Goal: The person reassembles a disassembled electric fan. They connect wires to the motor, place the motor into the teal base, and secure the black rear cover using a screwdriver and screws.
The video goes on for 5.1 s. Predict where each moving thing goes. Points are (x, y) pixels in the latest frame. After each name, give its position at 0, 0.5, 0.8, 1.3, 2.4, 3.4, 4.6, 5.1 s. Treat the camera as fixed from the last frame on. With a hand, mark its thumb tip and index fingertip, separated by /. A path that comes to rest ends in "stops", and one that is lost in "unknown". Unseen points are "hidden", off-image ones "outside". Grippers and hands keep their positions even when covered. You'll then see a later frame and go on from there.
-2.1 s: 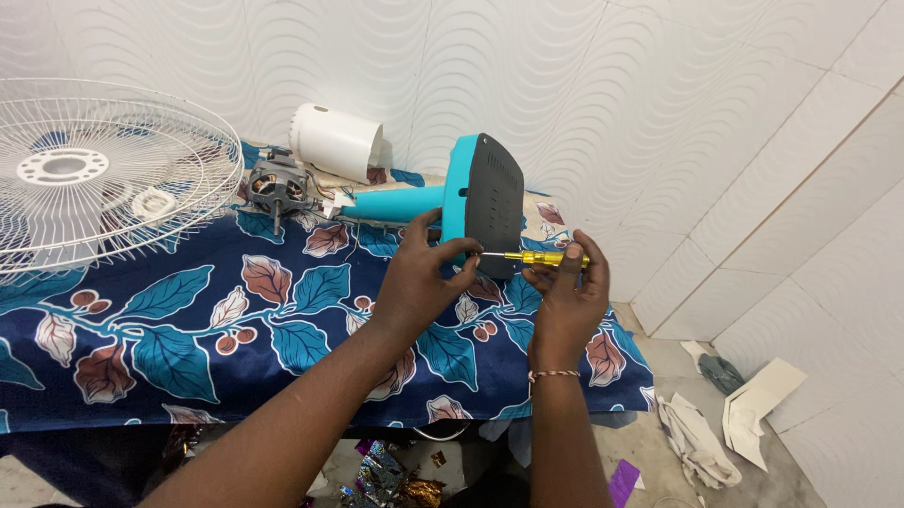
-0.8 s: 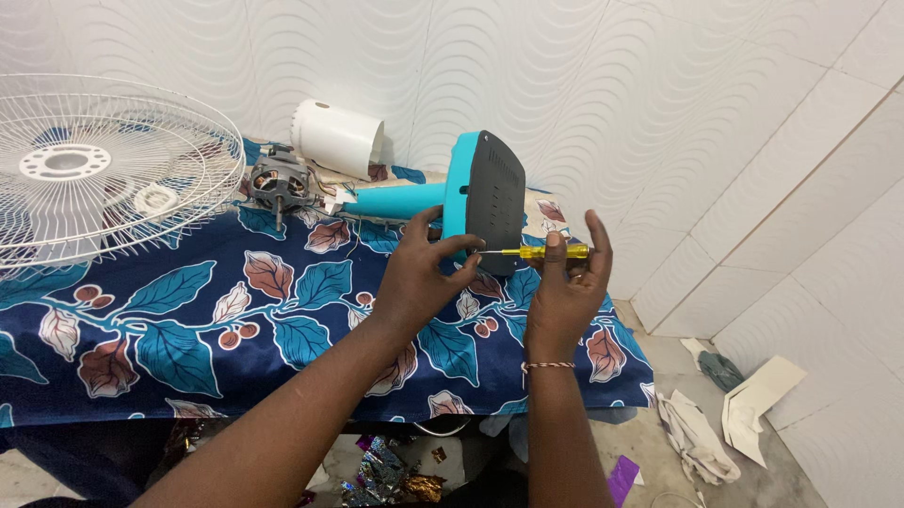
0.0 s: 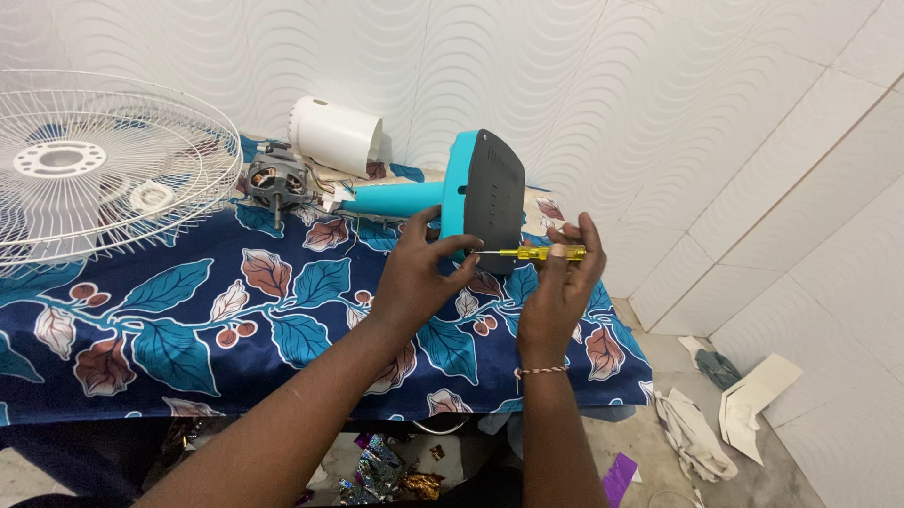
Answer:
yellow screwdriver: (538, 253) (536, 250) (537, 251) (536, 253) (533, 257) (456, 294) (377, 297) (377, 297)
left hand: (477, 262)/(478, 244) (478, 264)/(478, 244) (477, 265)/(478, 245) (477, 265)/(479, 245) (474, 269)/(476, 249) (387, 266)/(391, 230) (333, 266)/(337, 258) (334, 267)/(336, 261)
right hand: (555, 240)/(579, 216) (545, 236)/(574, 214) (544, 235)/(564, 219) (548, 243)/(565, 220) (536, 250)/(556, 239) (448, 295)/(468, 286) (423, 283)/(414, 265) (429, 282)/(432, 256)

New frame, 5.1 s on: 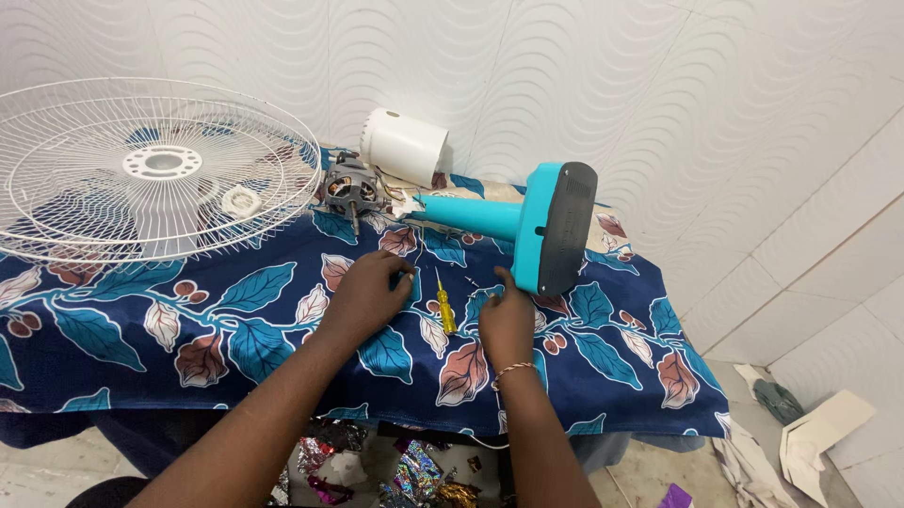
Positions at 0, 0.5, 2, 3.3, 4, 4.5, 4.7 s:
teal fan base with black cover: (542, 227) (542, 227) (542, 227) (524, 261) stops
small silver screw: hidden hidden (563, 242) (591, 266) (620, 204) stops
left hand: (409, 279)/(408, 273) (439, 259)/(447, 250) (530, 251)/(538, 240) (587, 207)/(572, 185) (589, 211)/(576, 196) stops
right hand: (494, 296)/(497, 271) (493, 297)/(488, 280) (543, 261)/(550, 248) (576, 277)/(577, 265) (612, 208)/(601, 207) (607, 205)/(599, 204) (605, 205)/(599, 206)

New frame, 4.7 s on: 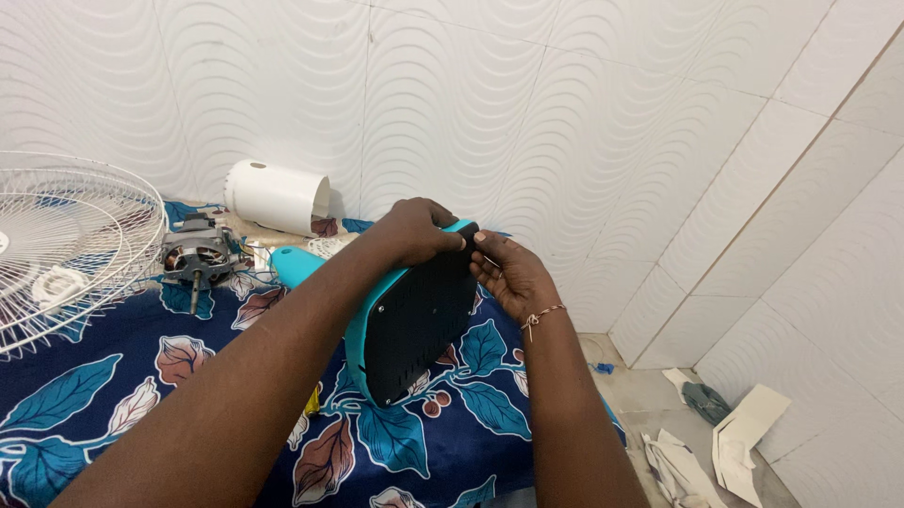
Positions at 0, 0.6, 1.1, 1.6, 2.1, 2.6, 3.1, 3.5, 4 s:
yellow screwdriver: (314, 398) (314, 398) (314, 398) (314, 393) (481, 360) (535, 257) (529, 255) (529, 254) (531, 248)
left hand: (457, 244)/(451, 227) (461, 242)/(449, 221) (461, 240)/(449, 219) (464, 242)/(453, 220) (464, 243)/(457, 211) (460, 241)/(481, 214) stops
right hand: (478, 234)/(477, 235) (481, 271)/(476, 265) (319, 420)/(304, 392) (316, 424)/(322, 394) (506, 364)/(512, 343) (573, 265)/(569, 258) (563, 261)/(561, 251) (563, 261)/(562, 251) (552, 245)/(567, 238)

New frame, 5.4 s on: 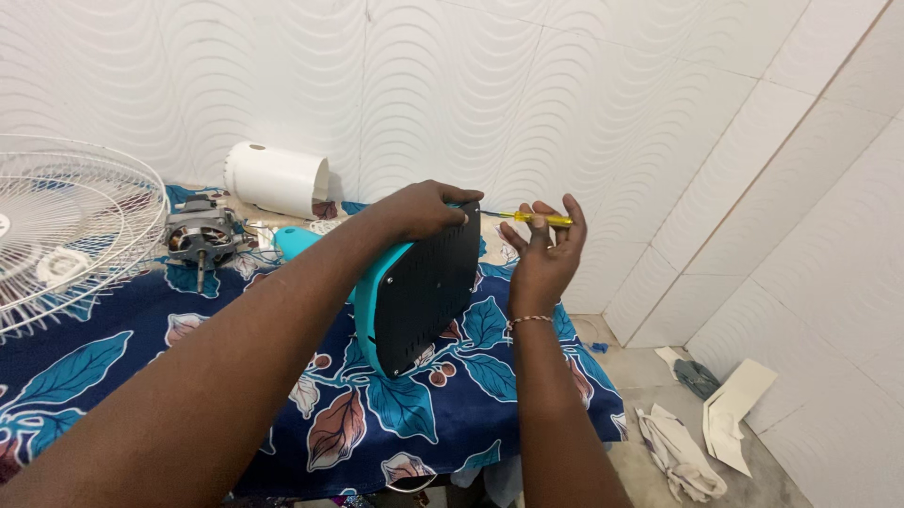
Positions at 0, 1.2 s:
right hand: (538, 215)/(565, 197) (543, 222)/(549, 230)

